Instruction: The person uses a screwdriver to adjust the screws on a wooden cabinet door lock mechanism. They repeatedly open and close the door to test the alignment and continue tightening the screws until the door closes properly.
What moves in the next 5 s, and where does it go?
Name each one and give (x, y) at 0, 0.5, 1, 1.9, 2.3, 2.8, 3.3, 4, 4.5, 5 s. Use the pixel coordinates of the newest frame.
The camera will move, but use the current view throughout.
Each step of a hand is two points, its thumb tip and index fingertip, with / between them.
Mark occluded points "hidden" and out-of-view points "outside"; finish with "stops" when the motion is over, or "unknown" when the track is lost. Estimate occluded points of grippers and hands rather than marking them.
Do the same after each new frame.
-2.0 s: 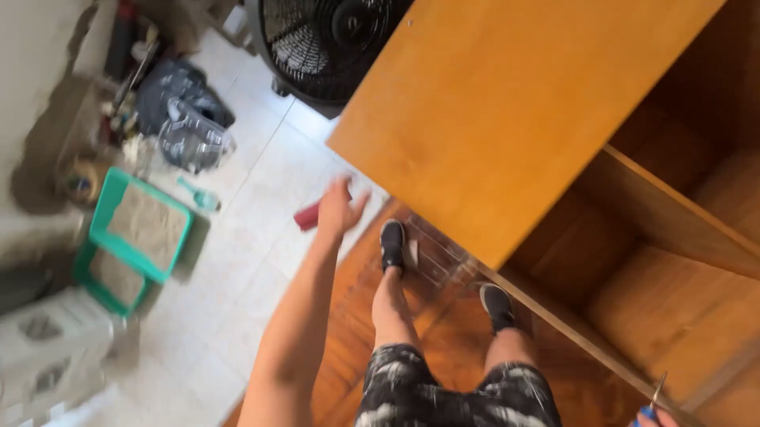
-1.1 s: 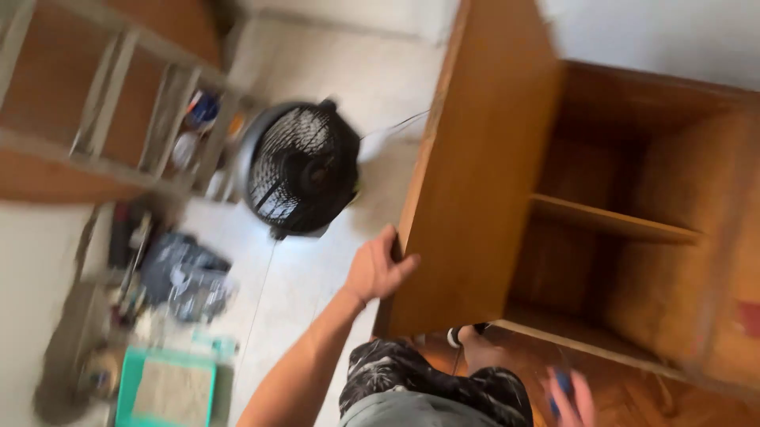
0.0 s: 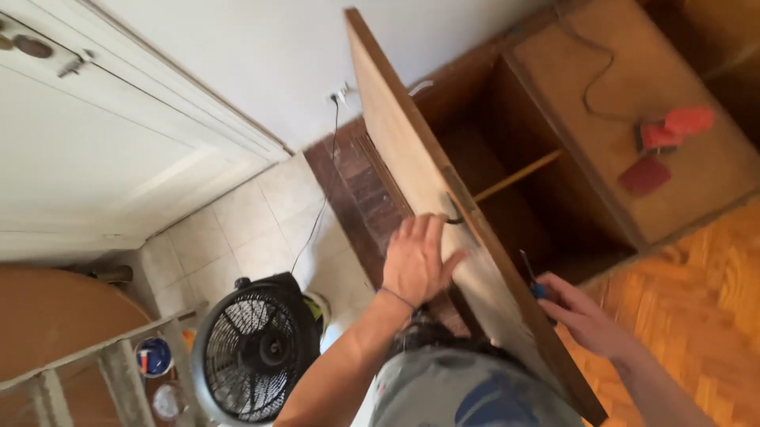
blue-handled screwdriver: (534, 285) (485, 267) (492, 263) (486, 264) (483, 268) (481, 269) stops
wooden cabinet door: (451, 219) (426, 207) stops
small dark metal door handle: (452, 218) (430, 223) (440, 214) (436, 224) (439, 227) (437, 227) (438, 218) (431, 226) (433, 214) (430, 214)
left hand: (465, 253)/(444, 223) (434, 242)/(431, 240) (434, 238)/(426, 253) (427, 249)/(418, 258) (424, 240)/(429, 261) (422, 236)/(427, 257) (424, 242)/(415, 257) (419, 254)/(434, 266) (430, 248)/(434, 265) (410, 223)/(411, 235)
right hand: (539, 298)/(531, 294) (485, 281)/(479, 272) (497, 272)/(484, 257) (497, 273)/(472, 253) (492, 274)/(471, 254) (489, 274)/(469, 254) (489, 278)/(469, 259) (487, 282)/(471, 259) (486, 281)/(469, 260) (484, 275)/(467, 258)

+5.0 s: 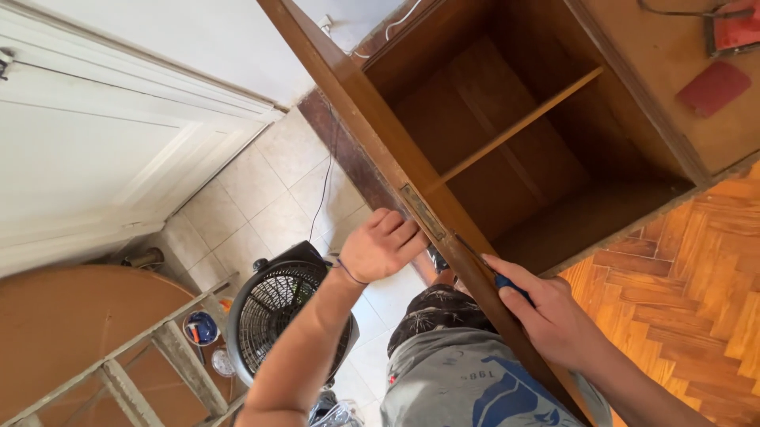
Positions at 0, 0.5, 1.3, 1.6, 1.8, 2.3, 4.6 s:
blue-handled screwdriver: (499, 278) (509, 274) (507, 274) (505, 274) (505, 275) (511, 276) (527, 281)
wooden cabinet door: (427, 205) (427, 205) (427, 205) (427, 205) (427, 205) (427, 205) (425, 164)
small dark metal door handle: (431, 246) (429, 241) (422, 231) (428, 235) (431, 235) (435, 238) (455, 247)
left hand: (412, 227)/(415, 240) (424, 237)/(421, 262) (432, 228)/(430, 245) (433, 241)/(419, 246) (442, 242)/(418, 251) (416, 220)/(428, 265) (296, 125)/(275, 94)
right hand: (508, 285)/(486, 257) (521, 282)/(492, 255) (512, 282)/(493, 252) (512, 281)/(493, 253) (511, 282)/(492, 255) (514, 282)/(491, 253) (516, 331)/(512, 290)

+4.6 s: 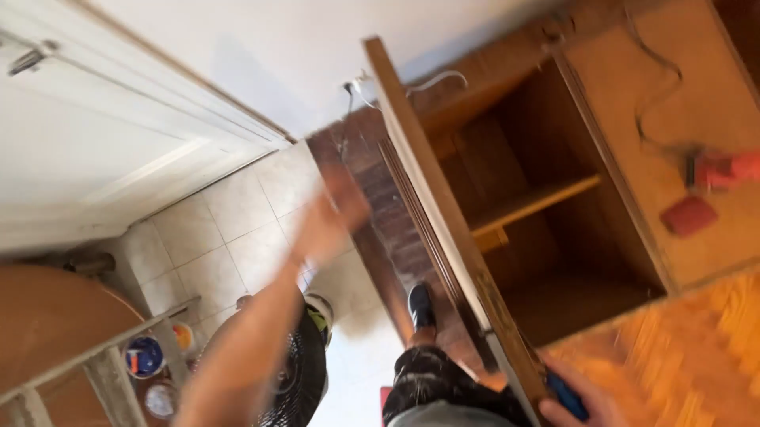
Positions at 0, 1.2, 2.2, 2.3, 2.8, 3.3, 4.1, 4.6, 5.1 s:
blue-handled screwdriver: (558, 387) (533, 388) (538, 391) (538, 385) (533, 392) (538, 392) (538, 396) (531, 389) (531, 388)
wooden cabinet door: (465, 249) (463, 286) stops
small dark metal door handle: (484, 337) (444, 311) (450, 312) (456, 312) (448, 316) (452, 314) (449, 318) (445, 319) (441, 307)
left hand: (360, 195)/(341, 160) (457, 333)/(458, 352) (470, 358)/(454, 358) (477, 359)/(477, 356) (471, 349)/(455, 341) (477, 345)/(454, 346) (472, 338)/(465, 322) (461, 312)/(471, 337) (468, 324)/(469, 339)
right hand: outside/(542, 393) (525, 415)/(516, 363) (529, 411)/(519, 356) (530, 407)/(519, 355) (522, 410)/(510, 361) (531, 411)/(520, 359) (528, 408)/(518, 354) stops

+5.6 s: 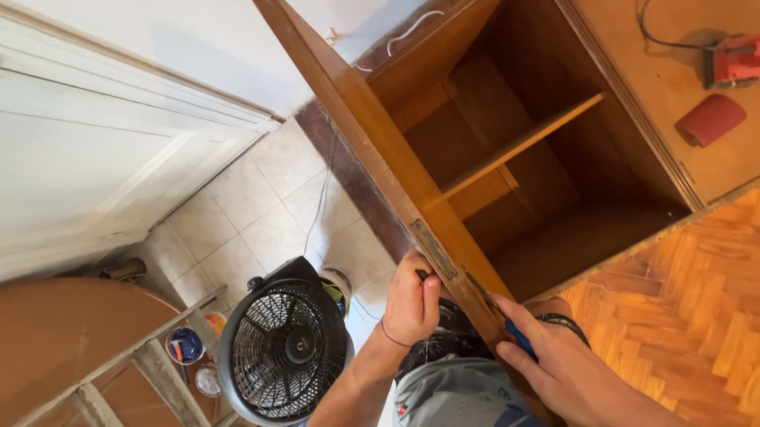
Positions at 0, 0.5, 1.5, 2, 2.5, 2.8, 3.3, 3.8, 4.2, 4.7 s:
blue-handled screwdriver: (512, 329) (507, 333) (514, 329) (521, 319) (530, 319) (528, 316) (530, 317) (523, 320) stops
small dark metal door handle: (423, 274) (425, 286) (430, 286) (437, 278) (445, 269) (445, 266) (459, 270) (455, 277) (449, 279) (440, 281)
left hand: (428, 281)/(430, 278) (431, 285)/(430, 288) (433, 284)/(434, 284) (440, 284)/(445, 274) (432, 252)/(461, 290) (437, 250)/(446, 290) (454, 267)/(451, 274) (446, 257)/(437, 290) (437, 254)/(441, 288) (428, 242)/(452, 274)
right hand: (499, 343)/(485, 291) (497, 345)/(484, 293) (503, 344)/(495, 295) (511, 336)/(500, 283) (519, 333)/(499, 285) (522, 333)/(503, 285) (522, 332)/(506, 282) (514, 337)/(497, 290) stops

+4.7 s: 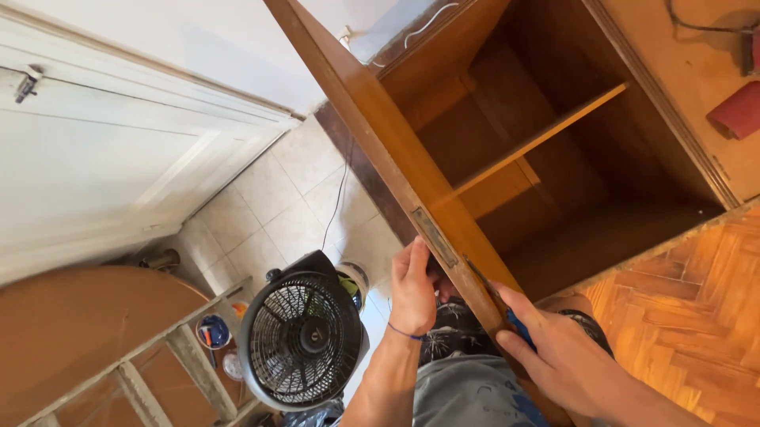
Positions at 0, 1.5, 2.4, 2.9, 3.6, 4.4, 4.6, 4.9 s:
blue-handled screwdriver: (511, 317) (525, 305) (514, 311) (521, 303) (524, 308) (516, 308) (514, 308) (518, 297)
small dark metal door handle: (432, 270) (444, 262) (442, 279) (444, 266) (434, 242) (441, 279) (441, 280) (445, 262)
left hand: (421, 233)/(444, 264) (444, 273)/(440, 243) (433, 268)/(454, 303) (450, 285)/(445, 263) (444, 259)/(432, 269) (435, 266)/(448, 293) (456, 305)/(443, 275) (455, 282)/(449, 267)
right hand: (500, 330)/(489, 279) (514, 325)/(507, 275) (502, 325)/(496, 277) (509, 318)/(502, 269) (509, 322)/(502, 273) (507, 327)/(499, 278) (504, 321)/(498, 276) (513, 309)/(501, 275)

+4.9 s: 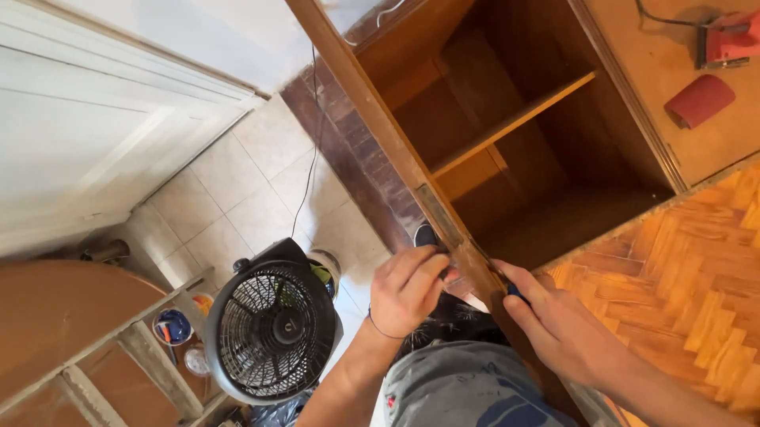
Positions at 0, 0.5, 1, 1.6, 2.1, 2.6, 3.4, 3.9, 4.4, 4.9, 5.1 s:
small dark metal door handle: (443, 255) (434, 257) (443, 247) (448, 247) (440, 249) (437, 261) (430, 237) (437, 264) (440, 252) (437, 258) (435, 258)
left hand: (454, 276)/(447, 260) (435, 240)/(436, 263) (447, 258)/(438, 242) (453, 254)/(443, 240) (447, 257)/(436, 243) (434, 259)/(439, 290) (443, 247)/(433, 256) (452, 278)/(444, 263) (442, 260)/(431, 261) (437, 261)/(432, 285) (419, 260)/(445, 283)
right hand: (508, 301)/(494, 267) (497, 309)/(492, 266) (512, 303)/(497, 264) (527, 297)/(510, 270) (531, 292)/(520, 272) (521, 302)/(506, 269) (519, 300)/(504, 272) (518, 301)/(504, 274) (519, 302)/(503, 272) (514, 306)/(504, 281) (516, 303)/(501, 272)

